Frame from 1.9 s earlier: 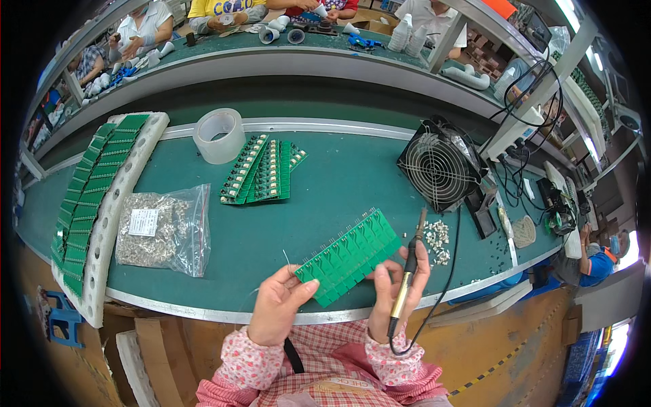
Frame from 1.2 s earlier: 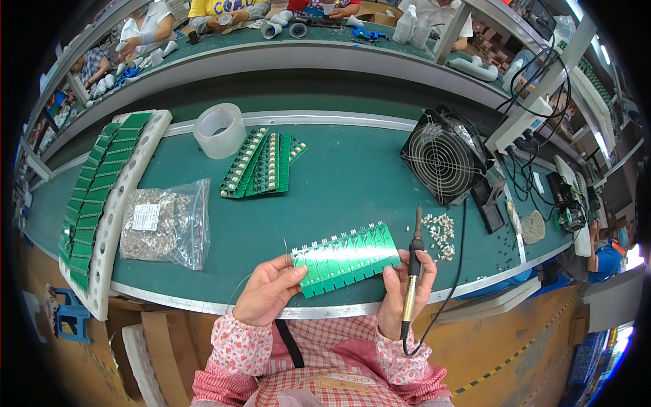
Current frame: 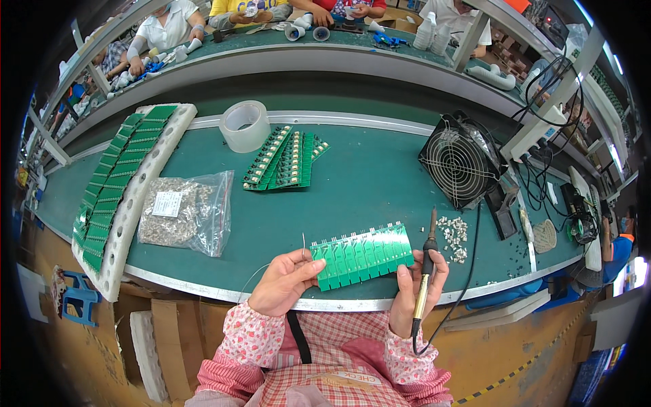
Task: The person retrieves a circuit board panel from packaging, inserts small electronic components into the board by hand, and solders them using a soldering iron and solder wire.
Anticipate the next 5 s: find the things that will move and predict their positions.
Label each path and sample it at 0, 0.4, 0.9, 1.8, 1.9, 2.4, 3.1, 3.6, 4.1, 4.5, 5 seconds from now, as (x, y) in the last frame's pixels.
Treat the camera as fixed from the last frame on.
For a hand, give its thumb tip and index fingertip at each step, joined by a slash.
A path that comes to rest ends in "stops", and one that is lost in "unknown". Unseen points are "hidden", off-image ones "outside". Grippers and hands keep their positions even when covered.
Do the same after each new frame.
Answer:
long green circuit board panel: (362, 256) (364, 255) (248, 189) (126, 125) (130, 121) (122, 136) (118, 145) (98, 200) (102, 229) (96, 231) (96, 231)
soldering iron: (426, 268) (428, 265) (428, 271) (417, 262) (419, 263) (418, 240) (418, 260) (413, 267) (414, 274) (407, 274) (456, 291)
thin solder wire: (304, 244) (307, 241) hidden hidden hidden hidden hidden hidden hidden hidden (215, 163)
left hand: (320, 260)/(325, 260) (321, 260)/(325, 263) (219, 220)/(226, 228) (128, 133)/(131, 134) (131, 128)/(134, 127) (123, 142)/(127, 140) (117, 151)/(121, 149) (103, 202)/(107, 200) (108, 233)/(110, 227) (121, 220)/(119, 216) (269, 155)/(250, 151)
right hand: (400, 271)/(431, 251) (403, 268)/(433, 249) (416, 264)/(433, 246) (413, 262)/(428, 246) (412, 264)/(427, 249) (413, 262)/(428, 250) (413, 262)/(427, 249) (410, 261)/(422, 246) (409, 260)/(416, 244) (399, 261)/(409, 245) (442, 297)/(449, 287)

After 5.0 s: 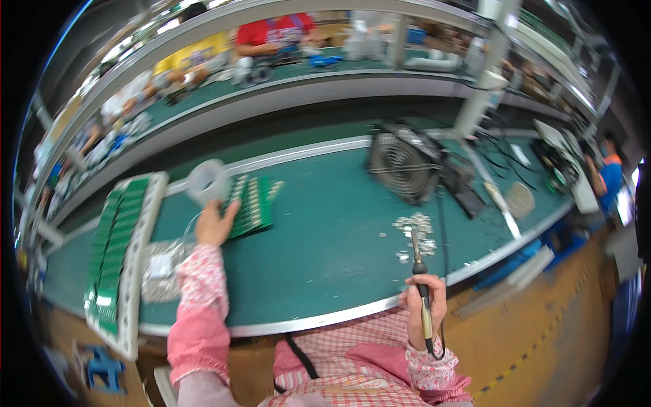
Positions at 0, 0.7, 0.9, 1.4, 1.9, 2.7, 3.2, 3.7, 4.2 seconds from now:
soldering iron: (421, 282) (485, 189) (479, 184) (479, 184) hidden hidden hidden hidden hidden
thin solder wire: (193, 221) (189, 220) (220, 224) (259, 230) (226, 258) (115, 277) (85, 280) (146, 361) (160, 393)
green circuit board panel with connectors: (236, 198) (233, 205) (284, 219) (341, 256) stops
small square green circuit board: (89, 295) (89, 295) (89, 295) (89, 295) (89, 295) (89, 295) (93, 289) (146, 334) (191, 314)
left hand: (236, 203)/(221, 203) (239, 214)/(220, 193) (283, 239)/(277, 203) (325, 256)/(326, 212) (278, 247)/(267, 240) (198, 324)/(194, 327) (103, 285)/(94, 291) (162, 346)/(140, 334) (185, 400)/(162, 399)
right hand: (414, 290)/(419, 279) (483, 179)/(478, 178) (488, 191)/(480, 188) (363, 256)/(361, 248) (363, 250)/(371, 230) (258, 303)/(264, 303) (240, 313)/(244, 310) (161, 333)/(163, 323) (204, 313)/(207, 309)

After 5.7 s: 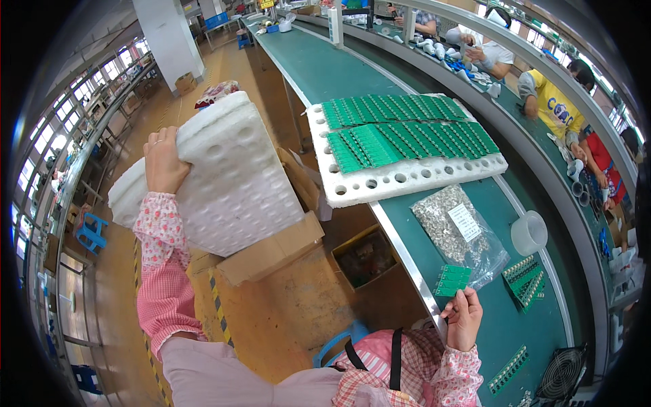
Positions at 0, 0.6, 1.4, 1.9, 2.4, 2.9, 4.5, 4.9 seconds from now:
small square green circuit board: (453, 281) (455, 283) (456, 286) (454, 286) (450, 282) (443, 282) (468, 227) (478, 246)
white perforated foam tray: (219, 183) (231, 174) (235, 205) (203, 157) (388, 88) (431, 138) (438, 137) (438, 137)
white perforated foam tray: (198, 163) hidden hidden (338, 226) stops
left hand: (181, 160)/(178, 133) (179, 122)/(181, 108) (215, 196)/(210, 169) (186, 145)/(168, 137) (288, 105)/(340, 66) (332, 135)/(343, 116) (450, 226)/(449, 216) (448, 240)/(447, 220)
right hand: (461, 292)/(459, 290) (462, 295)/(458, 293) (462, 297)/(459, 294) (458, 298)/(456, 294) (454, 292)/(452, 289) (448, 294)/(445, 289) (455, 248)/(454, 251) (476, 264)/(471, 265)

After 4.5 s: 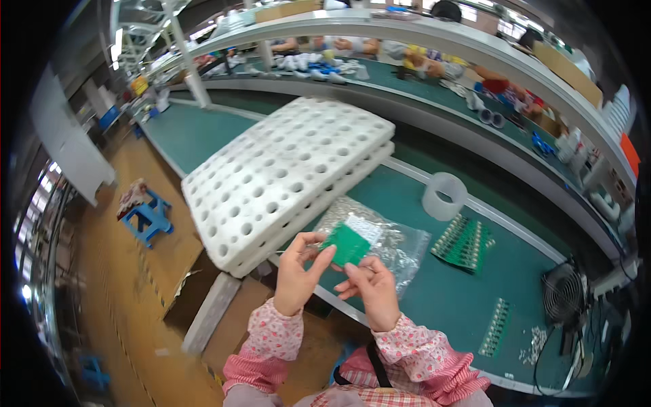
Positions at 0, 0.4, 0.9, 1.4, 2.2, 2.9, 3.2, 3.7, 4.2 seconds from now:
long green circuit board panel: (251, 202) (251, 202) (251, 202) (253, 205) (257, 210) (225, 182) (201, 181) (199, 187) (199, 187)
thin solder wire: hidden hidden (217, 171) (246, 206) (232, 182) (270, 298) (305, 301) (378, 302) (456, 293)
small square green circuit board: (347, 245) (375, 252) (324, 211) hidden hidden hidden hidden hidden hidden
white perforated foam tray: (285, 173) (285, 173) (269, 141) (272, 151) (269, 152) (281, 172) stops
left hand: (332, 252)/(328, 242) (343, 260)/(334, 242) (215, 202)/(216, 175) (237, 228)/(237, 202) (222, 209)/(223, 183) (299, 284)/(297, 276) (222, 272)/(206, 263) (212, 253)/(199, 242) (447, 298)/(449, 300)
right hand: (350, 267)/(354, 268) (387, 265)/(385, 267) (339, 214)/(338, 218) (299, 186)/(295, 187) (266, 199)/(268, 208) (263, 181)/(264, 192) (218, 182)/(220, 187) (232, 213)/(234, 209) (494, 335)/(495, 332)

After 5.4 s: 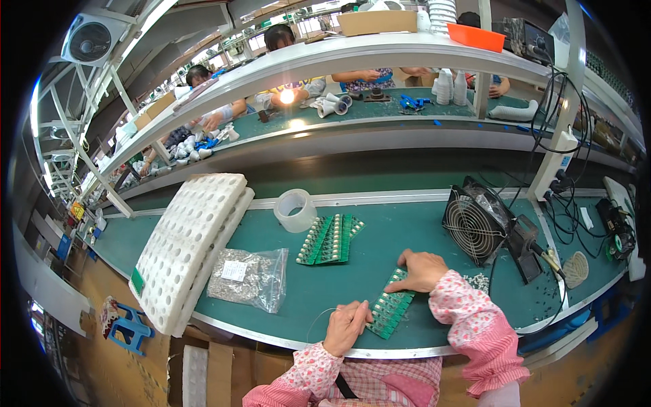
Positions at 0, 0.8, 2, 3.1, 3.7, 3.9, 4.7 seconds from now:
thin solder wire: (328, 311) (377, 249) (378, 263) (389, 278) (394, 266) (386, 265) (389, 264)
green circuit board panel with connectors: (393, 303) (376, 291) (370, 308) (373, 319) (382, 302) stops
left hand: (365, 306)/(366, 322) (382, 271)/(389, 268) (387, 292)/(387, 288) (389, 306)/(388, 293) (390, 289)/(392, 284) stops
right hand: (390, 284)/(408, 262) (428, 313)/(435, 302) (404, 288)/(404, 286) (396, 293)/(396, 294) (459, 317)/(461, 310) (453, 304)/(454, 302) (427, 289)/(419, 286)

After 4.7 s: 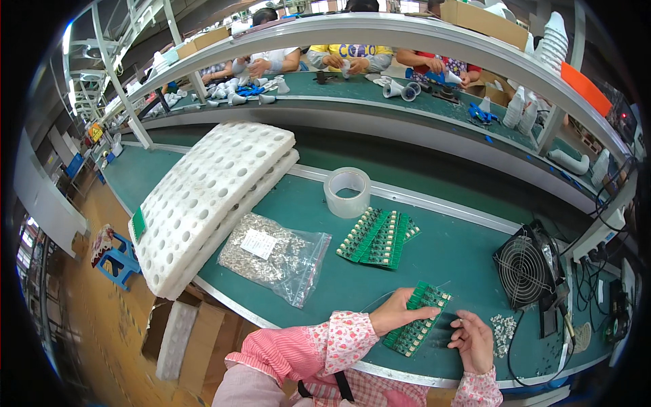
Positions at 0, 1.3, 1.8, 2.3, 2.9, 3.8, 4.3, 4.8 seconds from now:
tiny metal connector: (455, 314) (437, 309) (436, 313) hidden hidden hidden hidden hidden
tiny metal connector: hidden hidden hidden hidden hidden (440, 308) (454, 320) (456, 328)
right hand: (468, 319)/(460, 313) (445, 312)/(440, 311) (443, 315)/(442, 315) (468, 335)/(482, 330) (486, 336)/(492, 339) (452, 313)/(448, 308) (456, 322)/(455, 320) (460, 331)/(463, 327)

